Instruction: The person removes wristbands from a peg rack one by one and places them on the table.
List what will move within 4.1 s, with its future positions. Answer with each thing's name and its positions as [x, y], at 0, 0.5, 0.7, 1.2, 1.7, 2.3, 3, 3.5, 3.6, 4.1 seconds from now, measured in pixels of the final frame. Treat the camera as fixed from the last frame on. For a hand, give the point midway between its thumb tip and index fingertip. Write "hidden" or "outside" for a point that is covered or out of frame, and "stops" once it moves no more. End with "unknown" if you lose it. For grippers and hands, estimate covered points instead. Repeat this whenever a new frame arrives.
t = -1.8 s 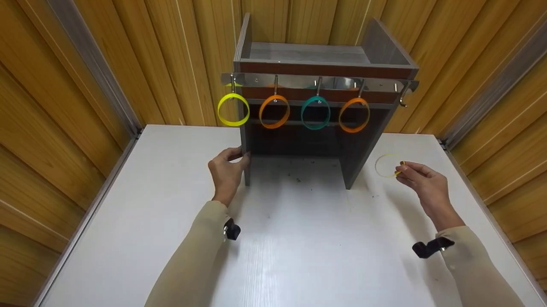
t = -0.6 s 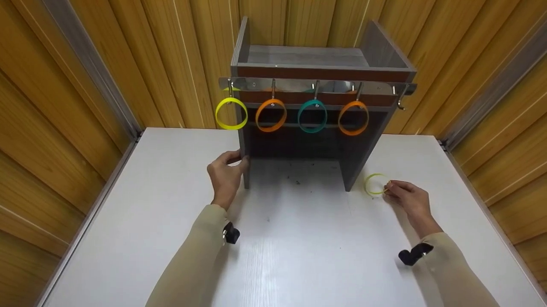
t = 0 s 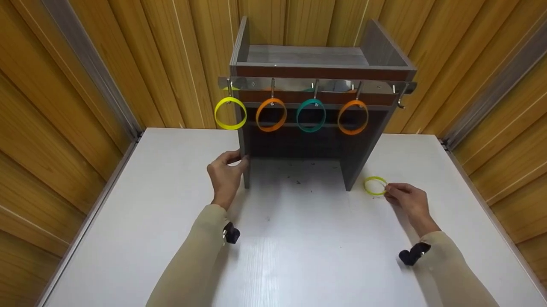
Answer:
right hand: [393, 189] [403, 184] [409, 175] [409, 157] [399, 146] [382, 135] [366, 132] [370, 129] [371, 127] [379, 122]

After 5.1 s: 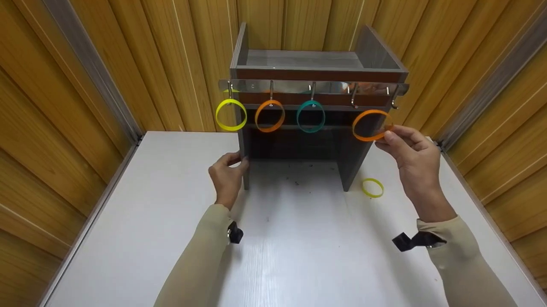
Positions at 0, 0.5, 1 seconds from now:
orange wristband: [372, 125] [380, 134] [393, 146]
right hand: [391, 135] [398, 145] [409, 157]

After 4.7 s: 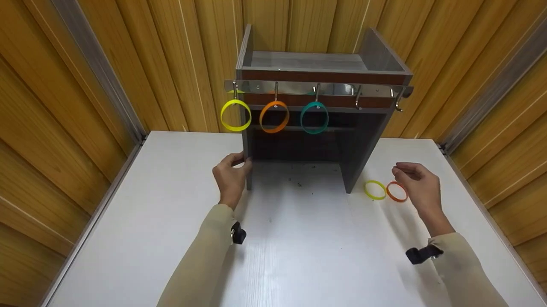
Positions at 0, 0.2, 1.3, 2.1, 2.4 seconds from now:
right hand: [399, 171] [396, 166] [373, 149] [356, 141] [350, 139]

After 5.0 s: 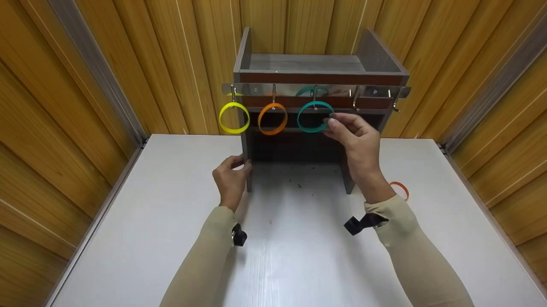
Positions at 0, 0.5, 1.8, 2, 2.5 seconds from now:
teal wristband: [315, 117] [320, 119] [343, 139] [352, 143] [375, 148]
right hand: [335, 122] [340, 124] [363, 146] [371, 149] [394, 155]

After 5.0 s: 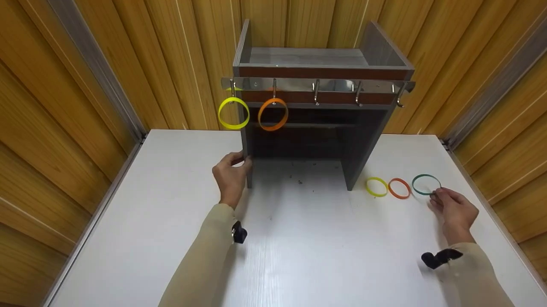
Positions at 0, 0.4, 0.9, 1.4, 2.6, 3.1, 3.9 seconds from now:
right hand: [442, 191] [438, 195] [437, 196] [437, 198] [423, 163] [404, 158] [375, 152]

